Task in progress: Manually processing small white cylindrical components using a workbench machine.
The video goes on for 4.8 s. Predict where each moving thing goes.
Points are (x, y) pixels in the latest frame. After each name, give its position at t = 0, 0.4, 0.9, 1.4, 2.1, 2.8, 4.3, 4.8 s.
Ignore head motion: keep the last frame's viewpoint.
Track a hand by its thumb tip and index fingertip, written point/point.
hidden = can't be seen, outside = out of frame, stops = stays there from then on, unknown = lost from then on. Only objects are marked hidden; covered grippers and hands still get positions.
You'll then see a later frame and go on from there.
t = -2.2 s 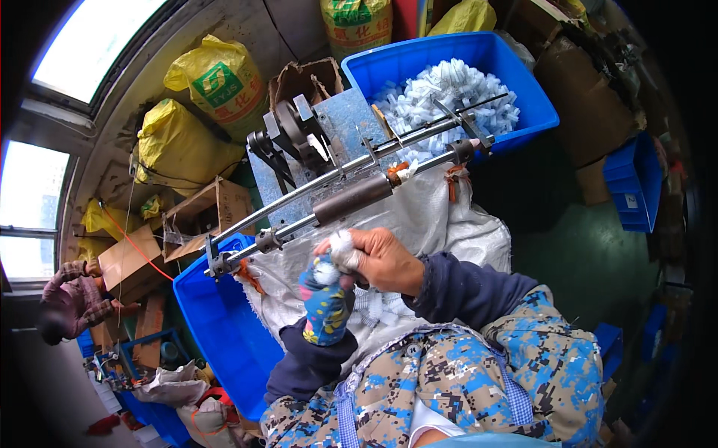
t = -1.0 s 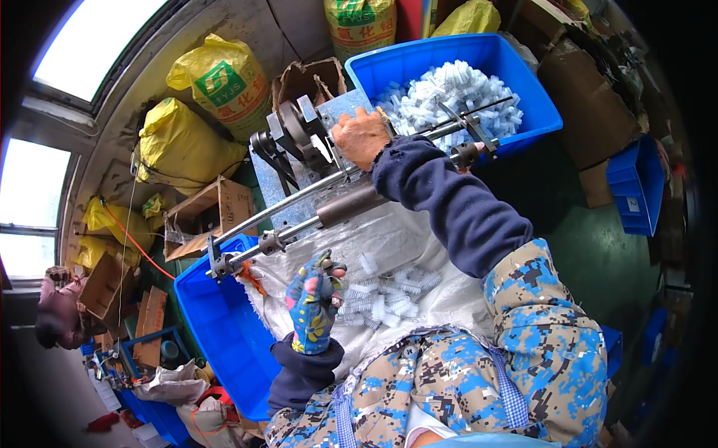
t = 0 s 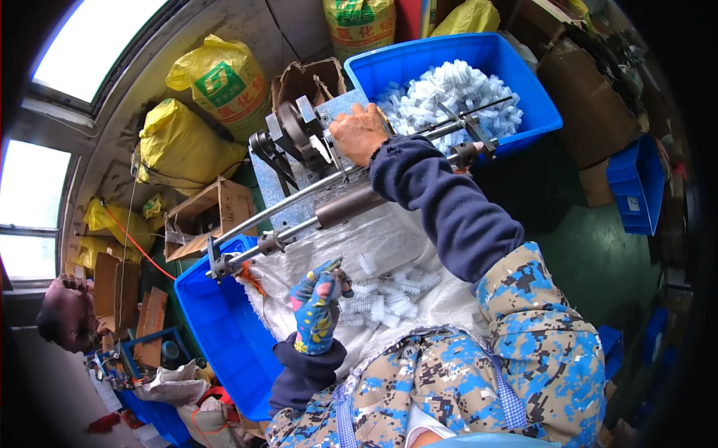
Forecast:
small white ribbed cylinder: hidden (331, 134) (327, 137) (425, 50) hidden hidden hidden hidden
small white ribbed cylinder: hidden (317, 281) (302, 279) (287, 272) hidden hidden hidden hidden
left hand: (323, 283)/(331, 264) (301, 277)/(300, 257) (289, 280)/(286, 258) (274, 275)/(268, 259) (358, 264)/(369, 254) (349, 273)/(358, 256) (324, 271)/(321, 246) (343, 279)/(340, 268)
right hand: (345, 135)/(342, 135) (363, 154)/(359, 121) (362, 147)/(354, 128) (411, 88)/(416, 77) (346, 136)/(344, 133) (351, 130)/(350, 120) (355, 244)/(333, 217) (346, 136)/(345, 133)

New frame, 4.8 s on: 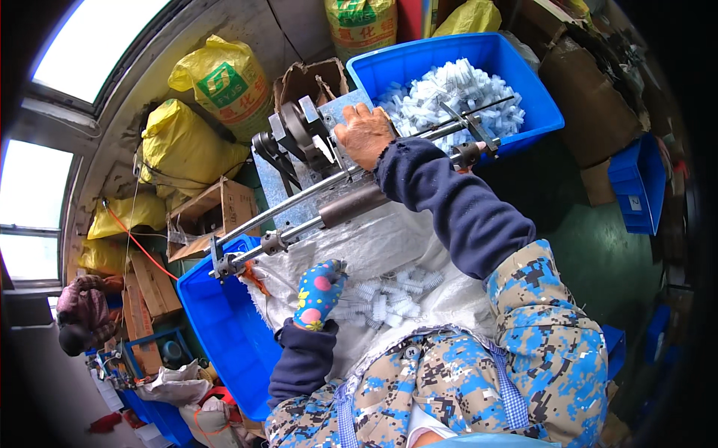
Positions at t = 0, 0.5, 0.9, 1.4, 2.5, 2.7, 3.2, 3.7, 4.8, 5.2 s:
small white ribbed cylinder: hidden hidden (348, 257) (345, 266) (401, 177) hidden hidden hidden hidden hidden
small white ribbed cylinder: hidden hidden hidden hidden hidden hidden hidden (356, 269) (315, 259) (341, 253)
left hand: (345, 280)/(342, 268) (341, 279)/(343, 266) (331, 284)/(337, 269) (332, 294)/(337, 281) (343, 280)/(352, 270) (321, 279)/(328, 258) (307, 285)/(310, 272) (333, 289)/(337, 275) (306, 283)/(309, 270) (347, 267)/(350, 253)
right hand: (347, 137)/(346, 134) (346, 136)/(341, 134) (364, 155)/(360, 122) (359, 152)/(352, 128) (379, 186)/(370, 191) (353, 136)/(349, 133) (351, 137)/(347, 132) (366, 139)/(363, 119) (385, 108)/(387, 104) (341, 250)/(333, 242)

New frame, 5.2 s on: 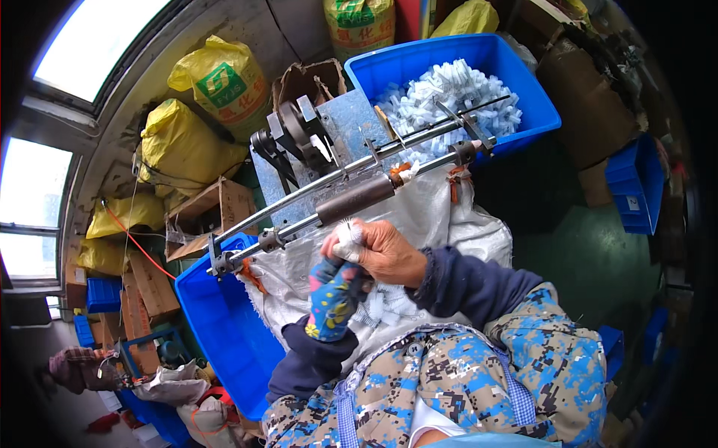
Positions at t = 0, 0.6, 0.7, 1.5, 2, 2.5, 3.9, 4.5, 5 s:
sliding metal rod carriage with brown cylinder: (356, 199) (356, 199) (356, 199) (356, 200) (317, 219) (358, 198) stops
small white ribbed cylinder: (341, 249) (339, 192) (339, 184) (337, 131) (306, 148) hidden hidden hidden hidden
small white ribbed cylinder: hidden hidden hidden hidden hidden hidden hidden (339, 257) (315, 259)
left hand: (346, 262)/(350, 249) (326, 273)/(320, 247) (326, 272)/(323, 249) (291, 273)/(288, 255) (293, 276)/(272, 251) (300, 271)/(278, 249) (359, 267)/(344, 242) (343, 272)/(329, 251) (322, 279)/(308, 254)
right hand: (341, 245)/(333, 237) (348, 134)/(348, 132) (347, 135)/(348, 133) (371, 144)/(366, 118) (338, 159)/(330, 135) (391, 101)/(388, 98) (348, 137)/(347, 134) (343, 139)/(341, 136) (371, 151)/(366, 119)

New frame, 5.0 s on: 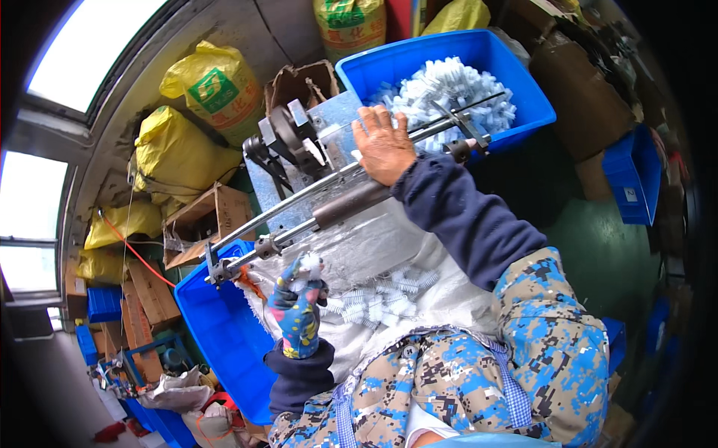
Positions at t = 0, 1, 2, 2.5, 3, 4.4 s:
left hand: (318, 284)/(303, 260) (308, 288)/(298, 271) (318, 276)/(322, 255) (326, 275)/(334, 261) (320, 261)/(316, 239) (323, 265)/(314, 246)
right hand: (364, 152)/(358, 120) (381, 109)/(375, 107) (340, 137)/(338, 134) (339, 138)/(335, 136) (338, 136)/(338, 132) (356, 239)/(354, 236)

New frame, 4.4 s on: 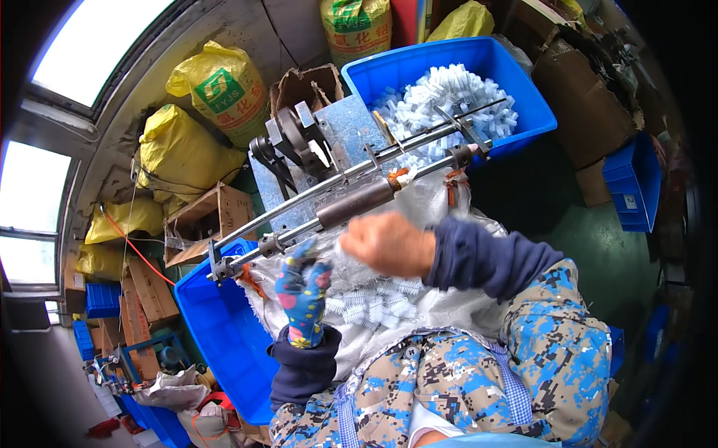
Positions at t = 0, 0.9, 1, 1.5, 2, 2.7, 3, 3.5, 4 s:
sliding metal rod carriage with brown cylinder: (355, 204) (355, 204) (355, 204) (355, 204) (355, 204) (320, 221) (353, 205) stops
small white ribbed cylinder: hidden hidden hidden hidden (336, 135) (306, 151) (333, 137) hidden hidden
left hand: (326, 265)/(317, 246) (341, 250)/(326, 223) (343, 250)/(328, 222) (345, 251)/(330, 224) (330, 263)/(315, 233) (293, 283)/(293, 263) (296, 282)/(291, 267) (320, 270)/(307, 253) (351, 308)/(363, 291)
right hand: (359, 240)/(357, 237) (345, 141)/(343, 137) (345, 141)/(342, 138) (346, 141)/(343, 138) (355, 140)/(349, 130) (337, 166)/(332, 137) (375, 123)/(372, 116) (348, 253)/(337, 241) (343, 139)/(341, 136)

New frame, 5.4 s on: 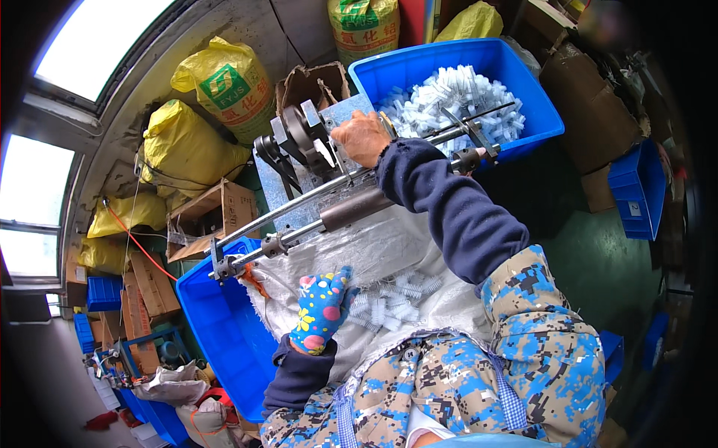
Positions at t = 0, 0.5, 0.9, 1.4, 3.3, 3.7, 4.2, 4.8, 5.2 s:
sliding metal rod carriage with brown cylinder: (358, 206) (349, 211) (332, 218) (365, 202) (340, 214) (352, 209) (360, 205) stops
small white ribbed cylinder: hidden (328, 142) (317, 149) (385, 78) hidden hidden hidden hidden hidden
small white ribbed cylinder: hidden hidden hidden (304, 259) (323, 144) (330, 141) (426, 66) hidden hidden
left hand: (354, 291)/(349, 270) (349, 293)/(346, 272) (334, 294)/(336, 277) (313, 289)/(308, 272) (317, 288)/(323, 274) (302, 291)/(306, 274) (289, 278)/(280, 263) (344, 268)/(356, 245) (319, 267)/(314, 239)
right hand: (345, 142)/(340, 141) (360, 158)/(358, 128) (344, 163)/(339, 136) (419, 86)/(418, 83) (354, 159)/(350, 131) (363, 152)/(357, 130) (424, 95)/(424, 89) (352, 139)/(351, 138) (349, 143)/(347, 138)

